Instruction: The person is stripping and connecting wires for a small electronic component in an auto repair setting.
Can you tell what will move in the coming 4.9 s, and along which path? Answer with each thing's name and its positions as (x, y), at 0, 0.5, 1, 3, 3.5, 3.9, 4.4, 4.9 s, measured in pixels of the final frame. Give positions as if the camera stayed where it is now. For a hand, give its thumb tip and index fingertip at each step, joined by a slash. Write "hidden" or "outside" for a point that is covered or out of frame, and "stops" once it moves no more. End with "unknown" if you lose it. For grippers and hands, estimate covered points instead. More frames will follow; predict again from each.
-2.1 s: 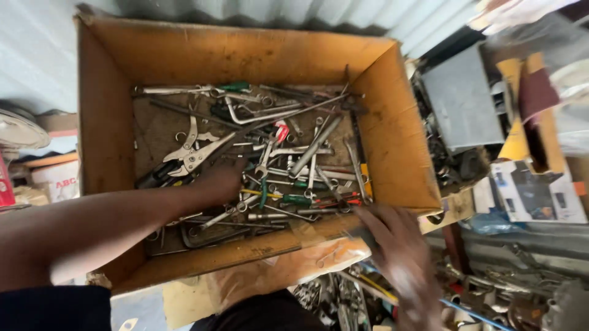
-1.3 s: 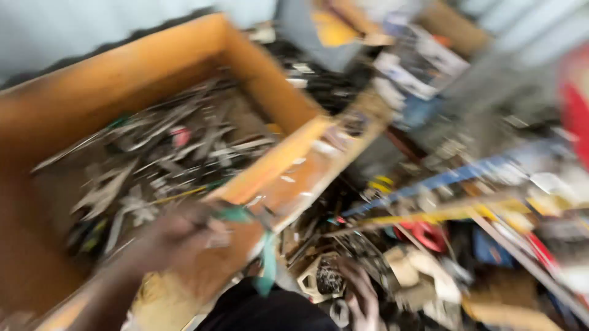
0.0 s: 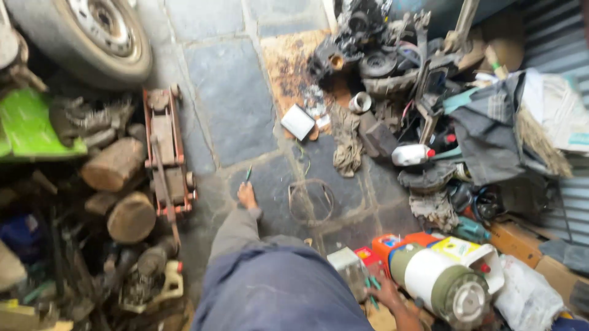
green-handled needle-nose pliers: (371, 280) (393, 207) (402, 174) hidden hidden (347, 130) (344, 126) (342, 128)
right hand: (364, 287)/(368, 280) (381, 210)/(388, 198) (394, 180)/(395, 181) (352, 119)/(346, 113) (355, 120)/(342, 116) (359, 129)/(345, 126) (355, 126)/(347, 124) (351, 130)/(343, 126)

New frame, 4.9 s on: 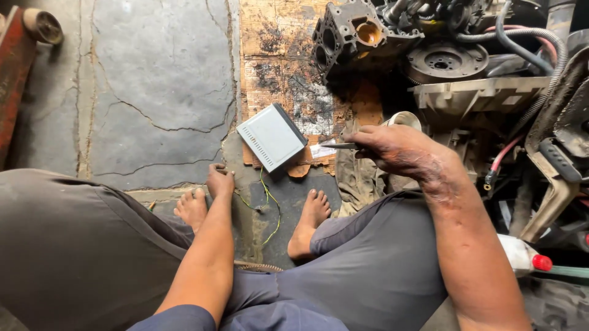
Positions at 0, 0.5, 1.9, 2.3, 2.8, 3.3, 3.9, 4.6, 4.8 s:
green-handled needle-nose pliers: (344, 145) (352, 132) (314, 142) (312, 136) (321, 128) (315, 128) (311, 128) (315, 130) (334, 127)
thin yellow-green wire: (267, 198) (274, 194) (275, 206) (277, 205) stops
left hand: (234, 172)/(223, 168) (287, 137)/(288, 137) (304, 120)/(304, 117) (297, 116)/(296, 114) (301, 120)/(301, 118) (301, 120)/(301, 118) (304, 125)/(303, 124) stops
right hand: (368, 156)/(347, 140) (362, 140)/(354, 132) (298, 143)/(303, 126) (308, 144)/(304, 130) (322, 132)/(318, 126) (316, 137)/(317, 125) (312, 139)/(310, 127) (306, 142)/(309, 133) (328, 128)/(321, 129)

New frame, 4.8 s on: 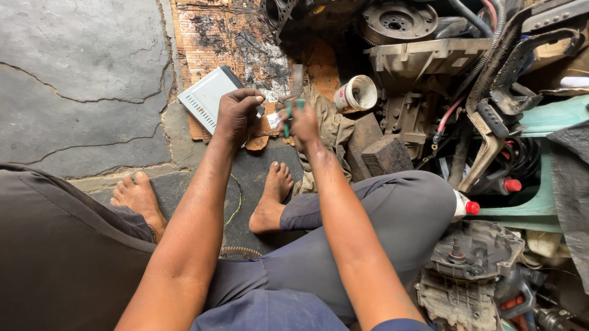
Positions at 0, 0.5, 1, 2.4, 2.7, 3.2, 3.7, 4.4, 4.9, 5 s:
green-handled needle-nose pliers: (295, 101) (283, 101) (292, 100) (277, 104) (274, 106) (276, 103) (281, 107) (297, 106) stops
left hand: (262, 98)/(263, 97) (260, 97)/(266, 92) (274, 105)/(274, 102) (267, 98)/(261, 95) (267, 99)/(261, 98) (269, 100)/(264, 97) (273, 105)/(271, 105) (280, 113)/(276, 111) stops
right hand: (289, 102)/(281, 103) (276, 108)/(275, 95) (277, 104)/(278, 101) (269, 115)/(269, 100) (266, 117)/(264, 105) (269, 113)/(271, 107) (273, 117)/(273, 110) (291, 108)/(289, 102) (283, 111)/(283, 108) (283, 112)/(284, 109)

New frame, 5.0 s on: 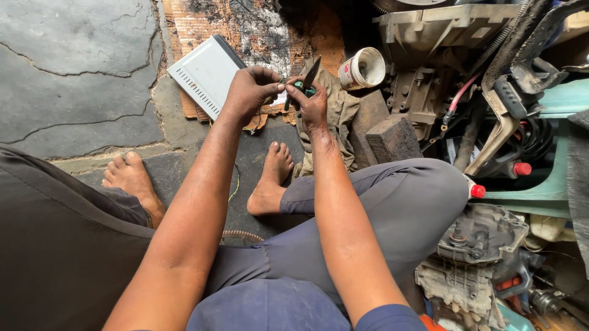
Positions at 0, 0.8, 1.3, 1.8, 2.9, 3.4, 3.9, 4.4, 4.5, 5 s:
green-handled needle-nose pliers: (306, 83) (301, 86) (286, 84) (281, 84) (278, 85) (278, 85) (276, 84) (274, 81) (280, 80) (301, 75)
left hand: (283, 86)/(279, 81) (279, 82)/(277, 81) (277, 79)/(272, 73) (274, 81)/(269, 74) (272, 84)/(267, 78) (273, 84)/(270, 80) (271, 79)/(270, 87) (271, 68)/(263, 83) (270, 69)/(257, 85) (261, 72)/(268, 79)
right hand: (288, 86)/(289, 82) (295, 82)/(291, 76) (275, 93)/(273, 80) (271, 95)/(271, 86) (270, 96)/(271, 86) (274, 94)/(276, 84) (273, 94)/(275, 86) (271, 89)/(269, 78) (277, 83)/(276, 78) (287, 77)/(287, 68)

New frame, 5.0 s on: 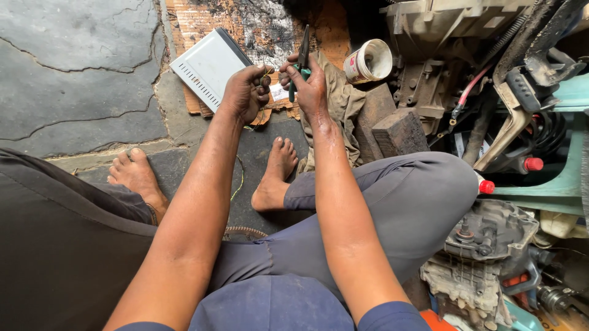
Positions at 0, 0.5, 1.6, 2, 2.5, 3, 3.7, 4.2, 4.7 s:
green-handled needle-nose pliers: (301, 64) (303, 68) (307, 71) (303, 73) (358, 96) (528, 165) (321, 69) (311, 76) (307, 76)
thin yellow-green wire: (242, 168) (241, 168) (240, 170) (242, 170) (243, 159) (236, 154) (214, 124) stops
left hand: (260, 63)/(268, 70) (278, 74)/(277, 74) (275, 70)/(277, 67) (273, 71)/(273, 66) (263, 63)/(263, 61) (265, 62)/(267, 58) (294, 76)/(297, 74) (295, 69)/(297, 68) (297, 72)/(296, 73)
right hand: (287, 67)/(287, 58) (283, 71)/(289, 63) (296, 72)/(301, 52) (299, 69)/(298, 55) (467, 141)/(461, 128) (451, 157)/(435, 138) (314, 79)/(312, 68) (305, 88)/(305, 77) (303, 90)/(306, 76)

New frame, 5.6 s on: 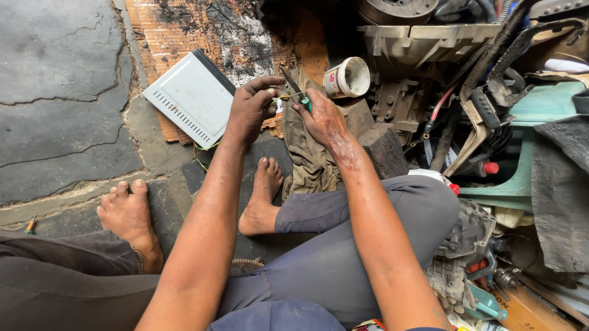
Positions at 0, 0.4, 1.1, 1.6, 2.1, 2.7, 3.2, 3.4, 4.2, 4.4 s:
green-handled needle-nose pliers: (298, 93) (300, 94) (294, 93) (293, 91) (285, 93) (289, 103) (288, 93) (287, 93) (288, 86) (283, 84)
thin yellow-green wire: (204, 149) (201, 151) (199, 152) (201, 157) (261, 102) (247, 120) (252, 121) (254, 123) (247, 140) (235, 146)
left hand: (276, 93)/(282, 84) (284, 103)/(288, 91) (273, 93)/(286, 88) (285, 93)/(289, 86) (272, 88)/(272, 83) (262, 94)/(259, 97) (258, 89)/(260, 92) (263, 92)/(265, 94) (251, 93)/(253, 78) (258, 87)/(259, 71)
right hand: (294, 106)/(305, 101) (293, 104)/(302, 103) (288, 105)/(291, 104) (286, 104)/(289, 110) (276, 104)/(272, 103) (282, 109)/(281, 118) (277, 102)/(274, 98) (276, 103)/(276, 106) (275, 92)/(273, 93) (271, 94)/(273, 98)

